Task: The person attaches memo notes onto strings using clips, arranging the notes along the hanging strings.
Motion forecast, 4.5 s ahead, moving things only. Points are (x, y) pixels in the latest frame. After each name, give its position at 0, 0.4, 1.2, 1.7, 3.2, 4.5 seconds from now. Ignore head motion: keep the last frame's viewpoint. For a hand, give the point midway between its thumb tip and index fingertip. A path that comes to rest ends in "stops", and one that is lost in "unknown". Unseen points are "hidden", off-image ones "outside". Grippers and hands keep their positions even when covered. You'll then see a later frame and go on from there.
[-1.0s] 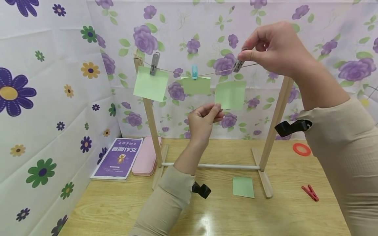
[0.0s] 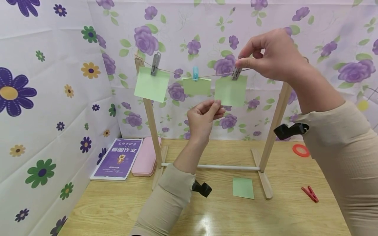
left hand: (217, 101) (218, 101) (220, 104) (220, 103) (227, 142) (234, 189)
right hand: (235, 65) (233, 67) (231, 67) (254, 73) (280, 166) (294, 188)

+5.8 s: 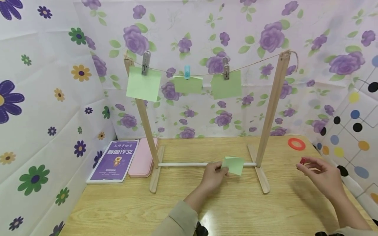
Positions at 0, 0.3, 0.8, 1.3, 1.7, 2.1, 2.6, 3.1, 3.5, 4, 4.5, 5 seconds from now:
green memo note: (233, 165) (237, 162) (244, 152) (250, 140) (254, 137) (253, 124) (257, 112) (259, 101) (258, 94) (260, 90) (262, 85) (261, 82)
red clothespin: (303, 161) (299, 157) (298, 148) (299, 136) (299, 124) (300, 108) (302, 86) (285, 59) (272, 51) (271, 54) stops
left hand: (226, 166) (229, 161) (232, 151) (238, 144) (240, 139) (240, 132) (244, 123) (245, 111) (244, 106) (247, 102) (249, 98) (249, 97)
right hand: (294, 161) (295, 155) (296, 146) (298, 136) (300, 124) (301, 106) (304, 78) (289, 49) (274, 40) (272, 41) (272, 42) (273, 45)

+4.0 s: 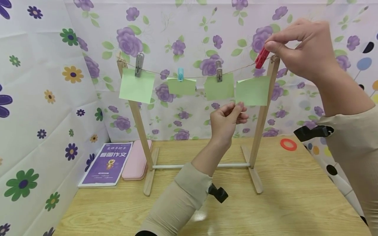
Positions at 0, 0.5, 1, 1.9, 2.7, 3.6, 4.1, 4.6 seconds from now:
green memo note: (252, 92) (254, 87) (252, 84) (254, 83) (255, 84) (252, 83) (254, 83) (256, 82)
red clothespin: (262, 57) (263, 58) (262, 60) (261, 62) (261, 63) (253, 62) stops
right hand: (262, 45) (263, 46) (263, 49) (260, 54) (260, 57) (255, 55) (255, 55) (263, 51)

